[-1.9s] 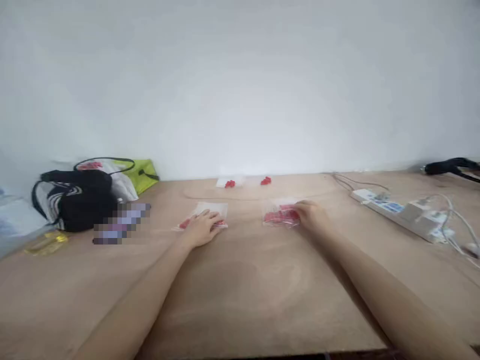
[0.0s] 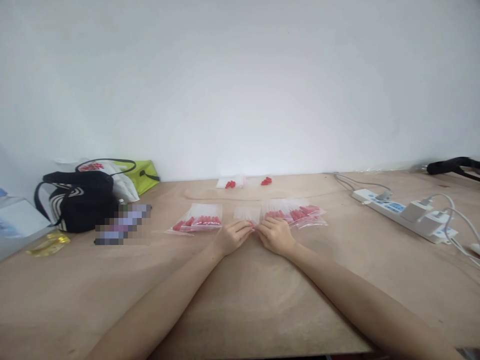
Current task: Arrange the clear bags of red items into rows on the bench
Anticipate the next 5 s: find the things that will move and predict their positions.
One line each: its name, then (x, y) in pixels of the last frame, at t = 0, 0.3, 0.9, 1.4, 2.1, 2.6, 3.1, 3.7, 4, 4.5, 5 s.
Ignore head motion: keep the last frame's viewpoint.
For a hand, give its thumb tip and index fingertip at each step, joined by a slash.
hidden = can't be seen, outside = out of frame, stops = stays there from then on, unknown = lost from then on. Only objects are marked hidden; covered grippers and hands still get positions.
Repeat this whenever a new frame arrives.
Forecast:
clear bag of red items: (246, 217) (243, 217) (247, 214) (243, 220) (204, 212) stops
clear bag of red items: (275, 210) (275, 210) (275, 210) (275, 210) (276, 211) (256, 217) stops
left hand: (250, 231)/(253, 231) (249, 233)/(253, 232) (233, 226)/(238, 227) (238, 220)/(242, 222) (203, 213)/(203, 211) (253, 235)/(257, 227) (255, 240)/(257, 226) (244, 229)/(248, 230) (246, 230)/(248, 230) (242, 229)/(246, 228) (248, 231)/(253, 230)
right hand: (258, 229)/(260, 233) (257, 230)/(257, 234) (264, 225)/(263, 228) (259, 231)/(255, 232) (281, 218)/(278, 220) (261, 235)/(258, 228) (271, 228)/(273, 231) (274, 224)/(279, 230) (273, 225)/(276, 230) (274, 224)/(271, 226) (266, 227)/(268, 230)

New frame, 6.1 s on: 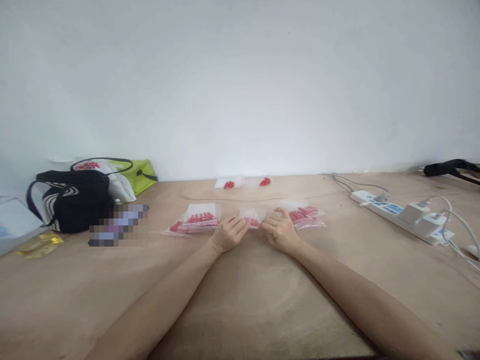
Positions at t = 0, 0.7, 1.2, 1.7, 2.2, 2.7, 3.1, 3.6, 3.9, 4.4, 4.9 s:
clear bag of red items: (251, 218) (253, 218) (256, 218) (221, 207) (210, 213) (219, 211) stops
clear bag of red items: (291, 211) (291, 211) (291, 211) (291, 211) (284, 212) (261, 219) stops
left hand: (247, 227)/(250, 228) (247, 229)/(248, 227) (245, 224)/(246, 216) (218, 209)/(217, 201) (199, 209)/(200, 205) (257, 244)/(262, 226) (255, 238)/(259, 227) (246, 232)/(251, 231) stops
right hand: (266, 227)/(261, 231) (260, 227)/(257, 229) (264, 223)/(269, 230) (277, 232)/(278, 219) (281, 221)/(277, 226) (264, 239)/(259, 227) (275, 228)/(272, 231) (275, 230)/(272, 232) (276, 229)/(273, 234) (256, 233)/(254, 231) (259, 233)/(260, 235)

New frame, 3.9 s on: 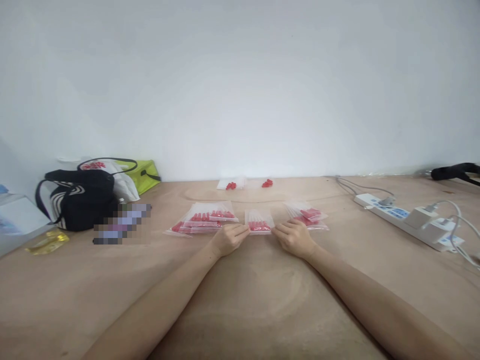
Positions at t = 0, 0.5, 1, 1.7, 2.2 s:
left hand: (248, 234)/(253, 233) (252, 235)/(255, 233) (248, 233)/(255, 232) (247, 234)/(253, 234) (254, 238)/(266, 236)
right hand: (278, 231)/(275, 236) (258, 234)/(256, 232) (260, 234)/(262, 236) (281, 230)/(285, 234) (278, 229)/(279, 227)

